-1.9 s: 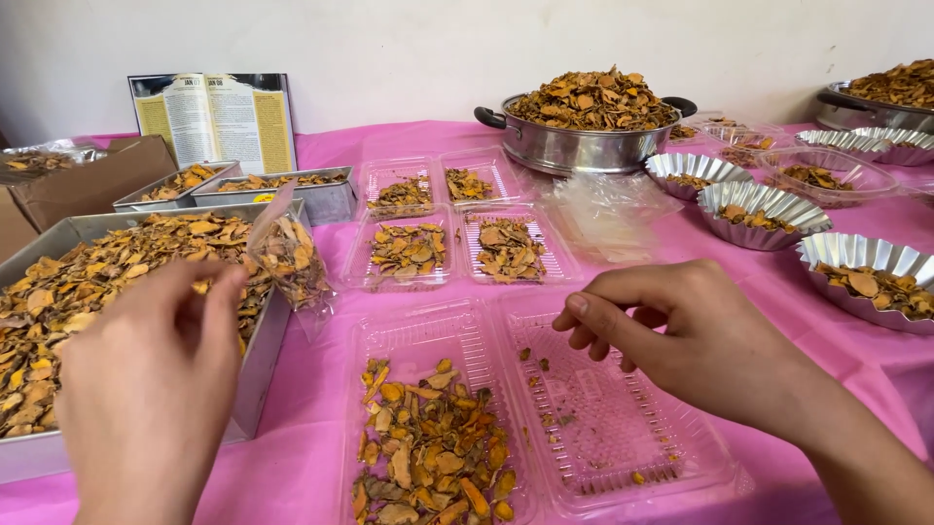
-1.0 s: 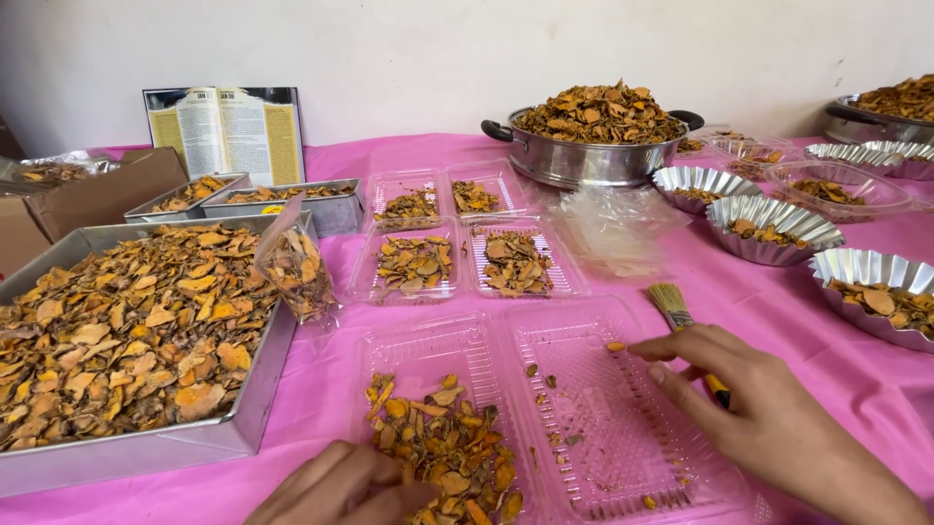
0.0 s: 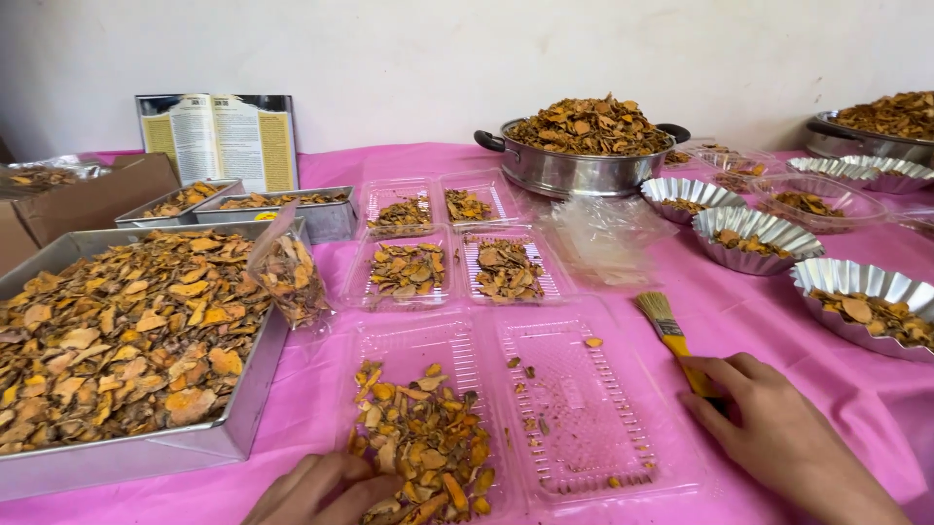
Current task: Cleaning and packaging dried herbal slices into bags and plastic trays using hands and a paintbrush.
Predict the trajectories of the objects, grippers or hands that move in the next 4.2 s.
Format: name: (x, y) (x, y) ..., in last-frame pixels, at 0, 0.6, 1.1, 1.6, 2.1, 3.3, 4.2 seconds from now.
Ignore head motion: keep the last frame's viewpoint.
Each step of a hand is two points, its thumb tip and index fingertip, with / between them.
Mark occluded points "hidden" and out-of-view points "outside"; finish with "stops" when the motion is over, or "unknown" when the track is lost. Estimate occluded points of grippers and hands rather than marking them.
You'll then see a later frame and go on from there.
yellow-handled paintbrush: (683, 354) (656, 291) (640, 254) (505, 283) (520, 256) (494, 262) (509, 244)
long orange herbal slice: hidden hidden hidden (435, 432) (462, 374) (448, 360) (439, 319)
left hand: (389, 512)/(402, 474) (426, 492)/(442, 426) (404, 468)/(417, 428) (421, 429)/(425, 413) (435, 375)/(443, 374) (446, 371)/(450, 361) (417, 309)/(426, 302)
right hand: (687, 401)/(680, 361) (687, 265)/(677, 253) (662, 255)/(656, 239) (524, 277)/(543, 270) (554, 232)/(555, 226) (561, 269)/(550, 273) (576, 251)/(559, 253)

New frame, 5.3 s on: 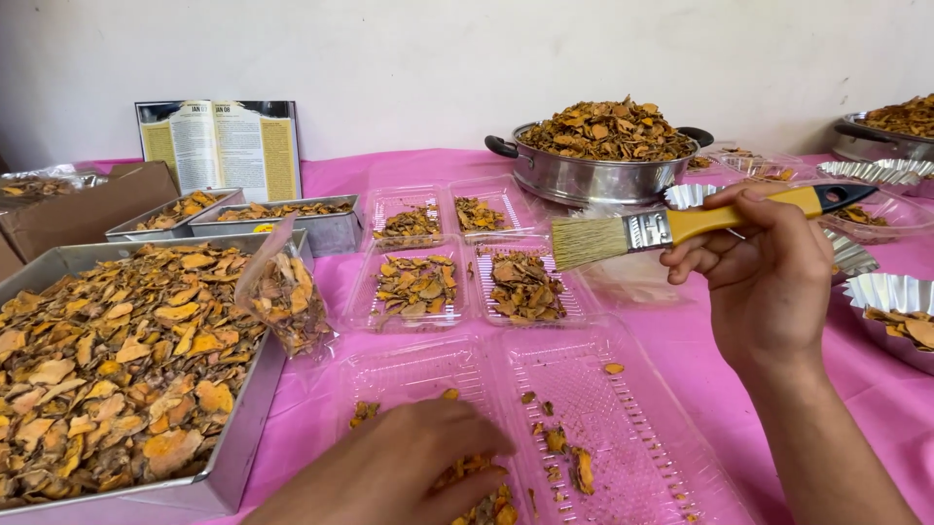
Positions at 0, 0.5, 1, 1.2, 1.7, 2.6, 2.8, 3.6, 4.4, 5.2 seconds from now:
yellow-handled paintbrush: (703, 220) (628, 278) (598, 340) (607, 330) (576, 344) (571, 345) (569, 371) (577, 359) (580, 379) (587, 346)
narrow tan herbal slice: hidden hidden hidden hidden (420, 479) (420, 437) (413, 457) (420, 465) (425, 450) (454, 415)
left hand: (511, 479)/(501, 477) outside outside/(437, 515) outside/(422, 491) (436, 496)/(456, 455) (439, 451)/(453, 443) (432, 468)/(455, 471) (424, 463)/(452, 422) (425, 462)/(444, 423) (434, 460)/(446, 412)
right hand: (742, 205)/(713, 210) (651, 247)/(635, 257) (599, 307)/(585, 320) (610, 293)/(597, 316) (592, 328)/(562, 330) (595, 328)/(561, 330) (593, 348)/(560, 355) (609, 342)/(577, 348) (623, 368)/(587, 373) (606, 333)/(569, 333)

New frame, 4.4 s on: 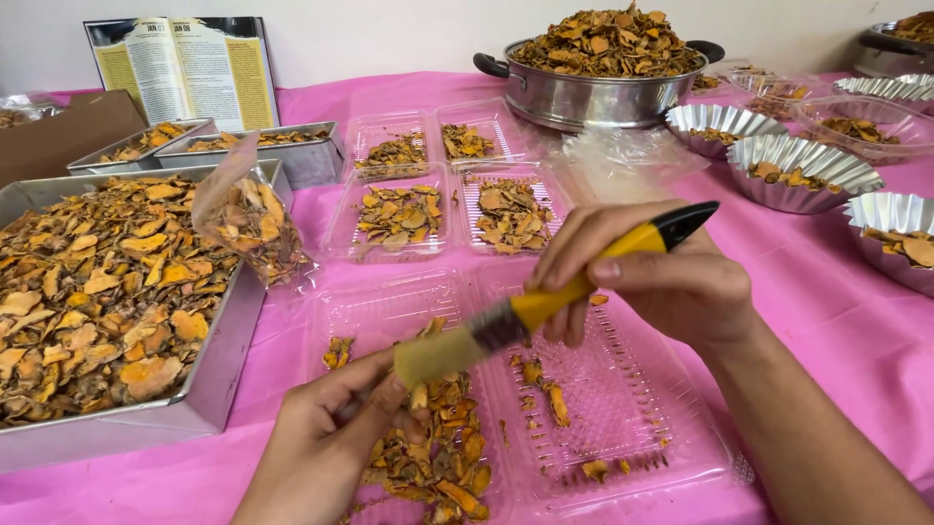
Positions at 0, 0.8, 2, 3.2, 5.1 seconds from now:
yellow-handled paintbrush: (555, 296) (565, 264) (627, 201) (595, 243) outside
narrow tan herbal slice: (404, 375) (433, 341) (562, 379) stops
left hand: (406, 386)/(426, 350) (414, 384)/(427, 340) (429, 401)/(438, 359) (404, 316)/(423, 294) (573, 304)/(572, 300)
right hand: (600, 284)/(561, 289) (586, 250)/(547, 251) (674, 182)/(631, 184) (662, 228)/(611, 233) (448, 418)/(485, 371)

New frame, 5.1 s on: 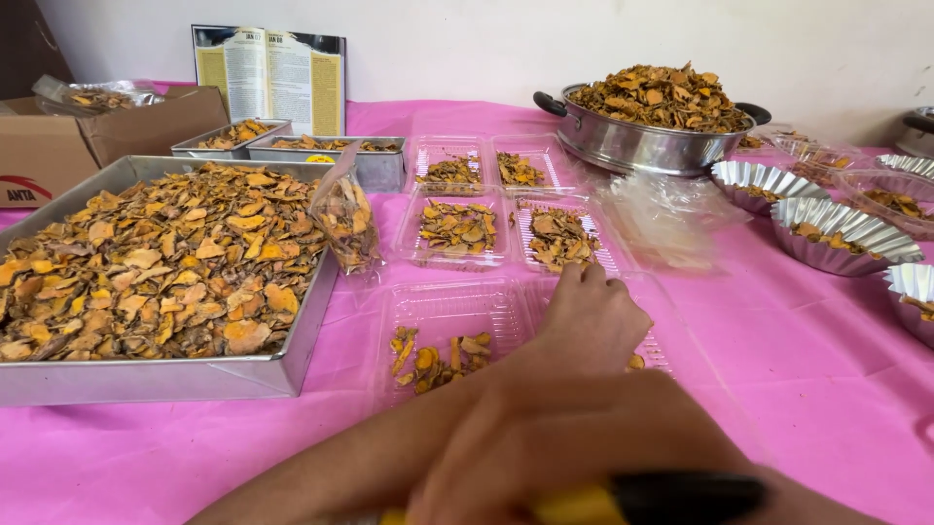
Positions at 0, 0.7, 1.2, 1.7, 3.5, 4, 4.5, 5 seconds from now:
yellow-handled paintbrush: (562, 505) (764, 250) (737, 274) (740, 281) outside (822, 429) (779, 364) (690, 381)
brownish herbal slice: hidden hidden hidden (460, 485) (605, 395) hidden hidden hidden
slim herbal slice: hidden (450, 362) (450, 362) (450, 362) (450, 362) (471, 349) (493, 336) (501, 341)
left hand: (617, 336)/(615, 332) (443, 444)/(450, 399) (441, 379)/(446, 374) (456, 486)/(448, 488) (600, 388)/(610, 386) (475, 348)/(474, 332) (490, 343)/(482, 339) (498, 363)/(494, 345)
right hand: (544, 403)/(572, 371) (807, 219)/(774, 231) (777, 241)/(744, 257) (773, 245)/(735, 264) outside/(912, 435) unknown

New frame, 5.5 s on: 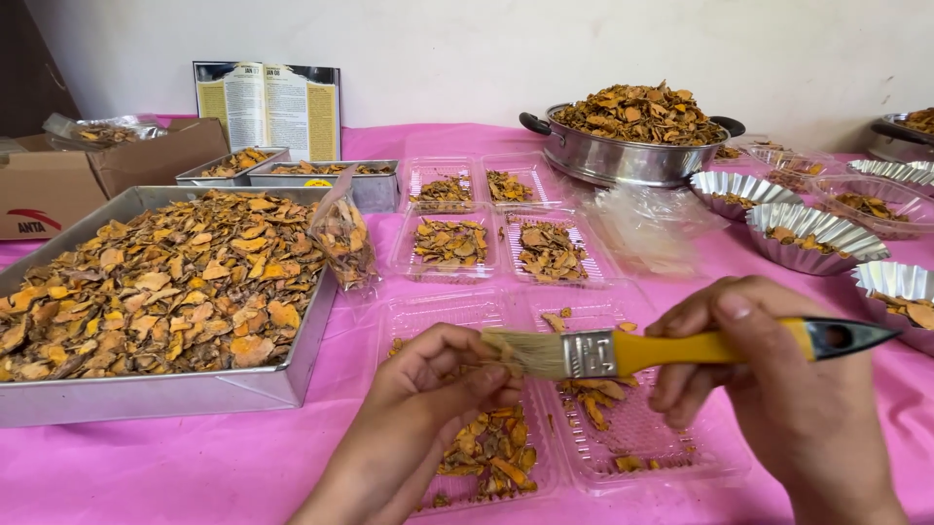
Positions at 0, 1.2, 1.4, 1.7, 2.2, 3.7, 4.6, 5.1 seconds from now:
yellow-handled paintbrush: (679, 349) (812, 364) (746, 351) (663, 362) (686, 378) (782, 414) (759, 430) (711, 425)
thin orange herbal slice: hidden (429, 360) (482, 354) (499, 385) (499, 377) hidden hidden hidden
small dried herbal slice: hidden hidden hidden hidden hidden hidden (468, 402) (499, 402)
left hand: (500, 378)/(494, 361) (418, 365)/(434, 357) (464, 358)/(468, 346) (484, 359)/(488, 344) (491, 352)/(494, 339) (476, 423)/(467, 423) (459, 424)/(471, 413) (496, 418)/(503, 402)
right hand: (732, 294)/(680, 331) outside/(886, 344) (861, 309)/(790, 323) (693, 321)/(649, 343) (704, 335)/(654, 362) (903, 344)/(827, 393) (867, 356)/(793, 405) (782, 378)/(720, 412)

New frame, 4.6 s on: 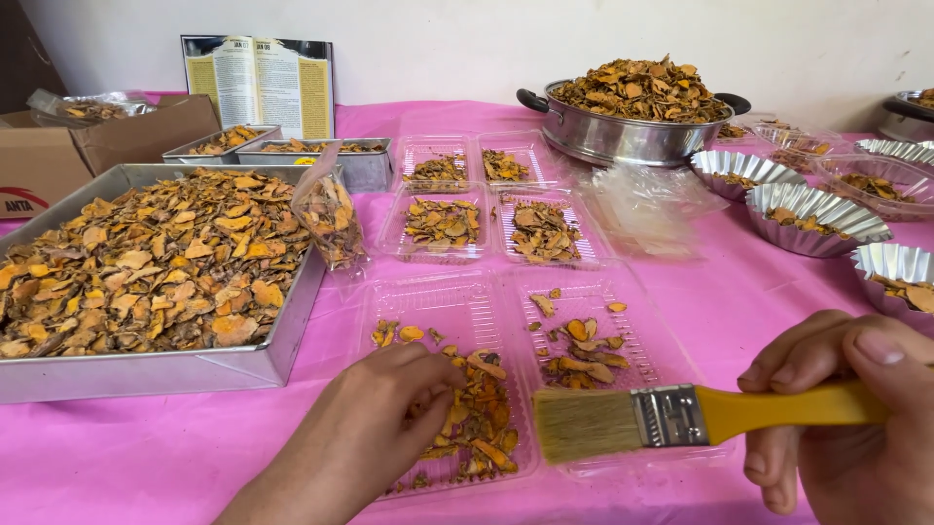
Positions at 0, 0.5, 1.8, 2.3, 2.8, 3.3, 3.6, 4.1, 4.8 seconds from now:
yellow-handled paintbrush: (744, 411) (694, 405) (766, 399) (701, 403) (646, 407) (749, 391) (748, 386) (717, 395) (627, 388)
small dried herbal slice: (457, 382) (487, 382) hidden hidden hidden hidden hidden hidden hidden
yellow-brown herbal slice: hidden hidden hidden (478, 383) (484, 370) (580, 334) hidden hidden hidden
left hand: (448, 403)/(460, 393) (484, 398)/(491, 382) (475, 388)/(479, 383) (480, 376)/(488, 375) (474, 370)/(481, 361) (572, 323)/(579, 326) (493, 344)/(485, 357) (481, 368)/(475, 372) (480, 345)/(489, 347)
right hand: (856, 337)/(779, 386) (767, 359)/(704, 393) (880, 338)/(809, 367) (750, 343)/(696, 382) (675, 348)/(630, 391) (862, 356)/(788, 367) (852, 337)/(784, 370) (810, 340)/(752, 370) (688, 343)/(638, 377)

